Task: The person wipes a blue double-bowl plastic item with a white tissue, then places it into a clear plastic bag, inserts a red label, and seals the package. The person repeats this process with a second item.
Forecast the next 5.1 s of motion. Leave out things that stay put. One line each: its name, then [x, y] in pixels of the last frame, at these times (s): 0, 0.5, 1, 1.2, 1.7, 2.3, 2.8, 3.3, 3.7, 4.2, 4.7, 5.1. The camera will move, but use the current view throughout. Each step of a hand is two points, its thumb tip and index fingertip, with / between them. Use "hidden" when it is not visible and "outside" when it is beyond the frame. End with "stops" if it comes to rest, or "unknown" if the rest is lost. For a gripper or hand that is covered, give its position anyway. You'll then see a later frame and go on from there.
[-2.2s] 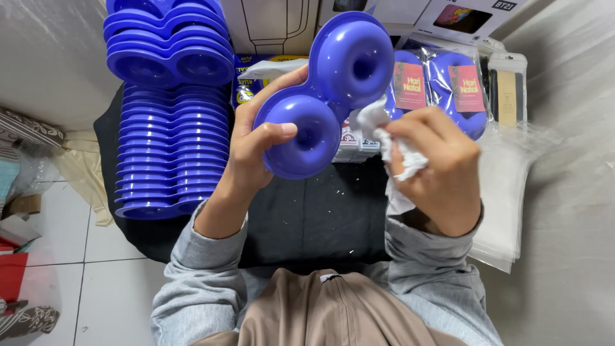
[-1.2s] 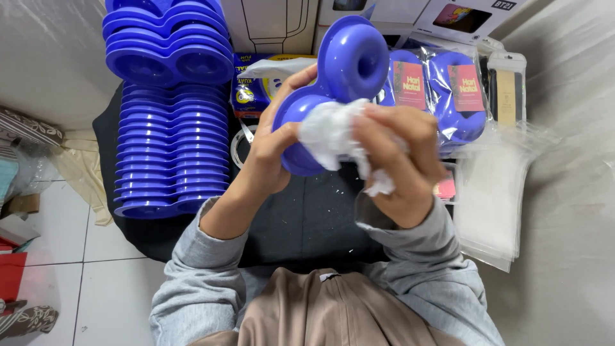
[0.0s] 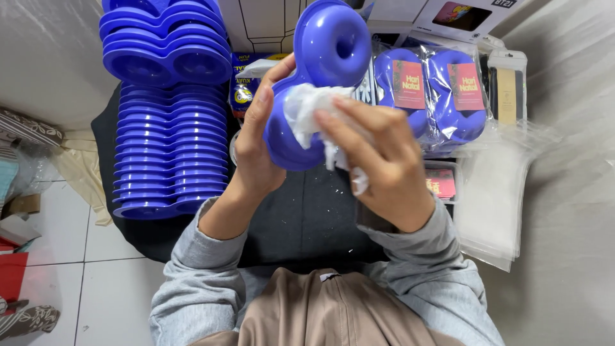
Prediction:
blue double-bowl plastic mold: [315, 85] [307, 78] [292, 73] [305, 80] [308, 81] [300, 77] [322, 87] [304, 79] [324, 90] [340, 101] [341, 101] [363, 125]
crumpled white tissue: [315, 115] [366, 103] [392, 107] [326, 123] [337, 95] [287, 173] [292, 106] [389, 67] [291, 96] [417, 135] [314, 190] [400, 120]
left hand: [267, 91]/[298, 57] [248, 91]/[281, 54] [227, 87]/[262, 46] [246, 94]/[282, 54] [241, 95]/[286, 56] [206, 90]/[275, 51] [252, 94]/[306, 65] [232, 86]/[283, 52] [256, 96]/[305, 69] [280, 97]/[325, 74] [290, 108]/[334, 79] [313, 116]/[359, 101]
right hand: [338, 138]/[324, 114] [401, 125]/[384, 101] [420, 129]/[399, 107] [355, 150]/[330, 105] [371, 131]/[341, 96] [324, 178]/[304, 187] [326, 149]/[291, 138] [415, 117]/[393, 75] [319, 150]/[293, 113] [468, 133]/[476, 116] [302, 163]/[306, 154] [407, 68]/[411, 68]

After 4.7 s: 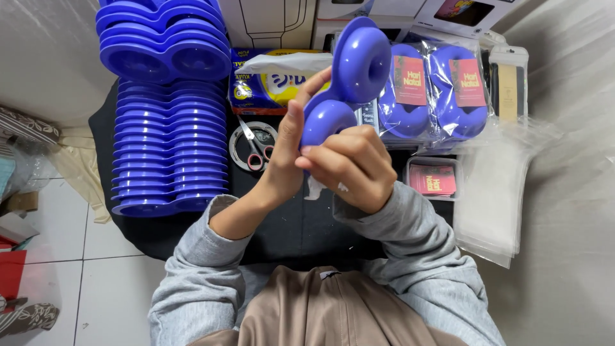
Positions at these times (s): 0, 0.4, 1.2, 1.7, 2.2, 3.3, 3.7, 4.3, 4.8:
blue double-bowl plastic mold: [342, 98] [364, 122] [349, 102] [321, 88] [327, 88] [343, 115] [349, 124] [353, 138] [345, 132]
crumpled white tissue: [315, 187] [402, 117] [336, 114] [379, 118] [355, 117] [370, 123] [447, 81] [395, 109] [350, 108]
left hand: [291, 104]/[335, 75] [314, 113]/[360, 98] [279, 104]/[337, 79] [240, 91]/[300, 59] [264, 99]/[300, 62] [288, 100]/[335, 86] [293, 98]/[341, 94] [328, 120]/[356, 111] [310, 106]/[345, 102]
right hand: [303, 160]/[307, 152] [409, 65]/[413, 64] [352, 115]/[348, 97] [393, 113]/[400, 109] [357, 115]/[358, 119] [369, 116]/[373, 117] [466, 54]/[465, 54] [385, 84]/[394, 91] [353, 111]/[352, 108]

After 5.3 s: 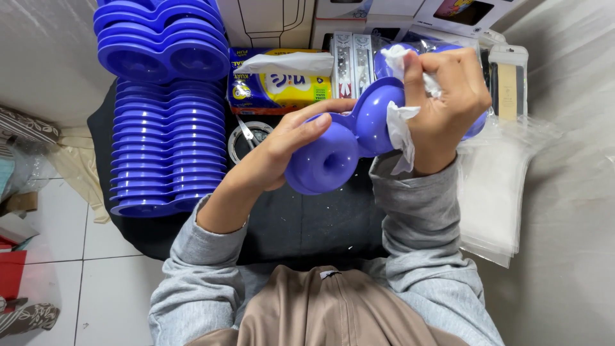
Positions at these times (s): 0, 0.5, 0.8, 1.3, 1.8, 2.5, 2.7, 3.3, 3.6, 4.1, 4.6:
blue double-bowl plastic mold: [351, 135] [346, 126] [370, 65] [302, 94] [327, 109] [279, 84] [272, 79] [307, 101] [288, 94] [303, 100] [329, 111]
crumpled white tissue: [404, 96] [426, 160] [394, 149] [354, 126] [419, 122] [314, 148] [348, 244] [317, 139] [314, 124] [321, 137] [383, 102]
left hand: [329, 119]/[357, 107] [291, 85]/[345, 95] [254, 74]/[258, 36] [270, 61]/[307, 67] [294, 79]/[338, 83] [231, 63]/[271, 47] [225, 63]/[254, 85] [269, 82]/[301, 74] [241, 70]/[279, 78] [266, 97]/[285, 64] [297, 91]/[333, 77]
right hand: [414, 49]/[413, 71] [429, 77]/[441, 113] [464, 98]/[439, 119] [361, 149]/[367, 125] [507, 134]/[473, 113] [316, 142]/[328, 108] [332, 224]/[364, 222] [330, 129]/[337, 119] [301, 144]/[310, 93] [306, 132]/[318, 120] [407, 101]/[407, 88]

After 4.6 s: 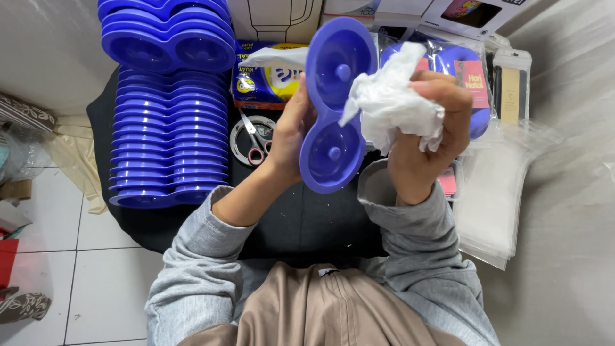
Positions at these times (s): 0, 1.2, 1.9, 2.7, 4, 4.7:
blue double-bowl plastic mold: [335, 110] [312, 95] [296, 90] [312, 98] [270, 76] [299, 96]
crumpled white tissue: [392, 102] [287, 145] [307, 172] [298, 109] [329, 181] [331, 145]
left hand: [304, 88]/[340, 75] [270, 72]/[324, 70] [253, 65]/[277, 73] [270, 70]/[312, 65] [229, 62]/[253, 44] [251, 74]/[289, 65]
right hand: [417, 102]/[416, 89] [304, 168]/[290, 157] [316, 188]/[330, 191] [333, 122]/[310, 109] [378, 183]/[338, 187] [345, 173]/[329, 146]

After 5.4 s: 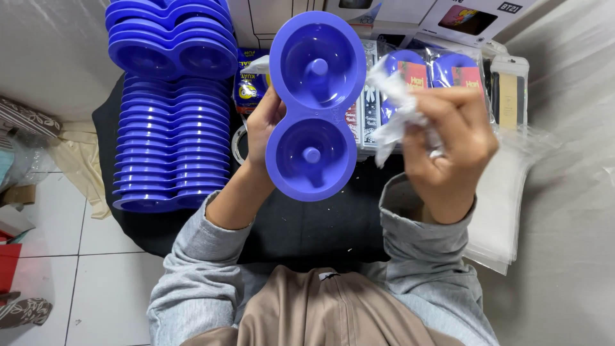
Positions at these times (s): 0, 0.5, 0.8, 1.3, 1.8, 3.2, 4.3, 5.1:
blue double-bowl plastic mold: [314, 112] [337, 141] [330, 129] [345, 145] [332, 126] [276, 83] [321, 115] [329, 124]
crumpled white tissue: [399, 111] [426, 58] [380, 118] [411, 72] [349, 137] [330, 172] [407, 53] [470, 50]
left hand: [297, 99]/[303, 73] [318, 102]/[345, 105] [307, 84]/[339, 83] [341, 108]/[365, 103] [316, 82]/[345, 91] [228, 69]/[272, 71] [282, 85]/[335, 91] [297, 87]/[337, 91]
right hand: [411, 114]/[413, 104] [445, 69]/[430, 41] [396, 118]/[370, 123] [419, 81]/[422, 58] [363, 147]/[348, 153] [353, 181]/[334, 182] [413, 79]/[397, 64] [473, 88]/[457, 51]

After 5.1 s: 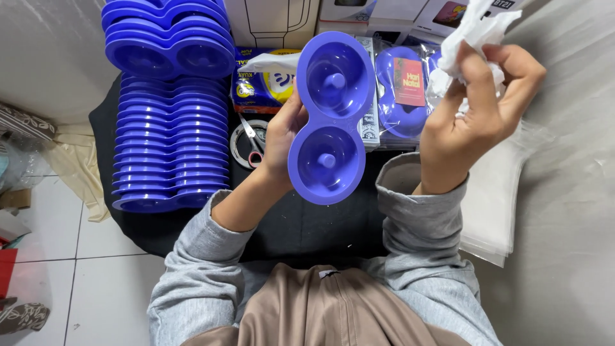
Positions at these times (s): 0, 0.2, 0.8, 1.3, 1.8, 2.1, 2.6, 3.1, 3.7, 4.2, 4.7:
blue double-bowl plastic mold: [331, 121] [322, 117] [333, 133] [334, 136] [309, 139] [313, 196] [318, 196] stops
crumpled white tissue: [469, 46] [472, 51] [409, 50] [388, 47] [393, 156] [393, 172] [378, 167] [326, 184] [293, 135] [296, 129] [290, 124]
left hand: [299, 85]/[338, 89] [285, 80]/[338, 86] [304, 96]/[333, 95] [305, 94]/[333, 108] [275, 102]/[317, 114] [305, 173]/[307, 161] [305, 186]/[289, 158] [335, 194]/[323, 153] [293, 150]/[290, 114] [286, 141]/[290, 142] [284, 148]/[296, 132]
right hand: [472, 83]/[456, 47] [474, 86]/[460, 65] [412, 63]/[405, 47] [402, 71]/[378, 48] [408, 172]/[394, 158] [403, 198]/[397, 170] [385, 192]/[384, 166] [330, 181]/[342, 166] [399, 206]/[395, 198] [461, 209]/[474, 202] [494, 212]/[495, 203]

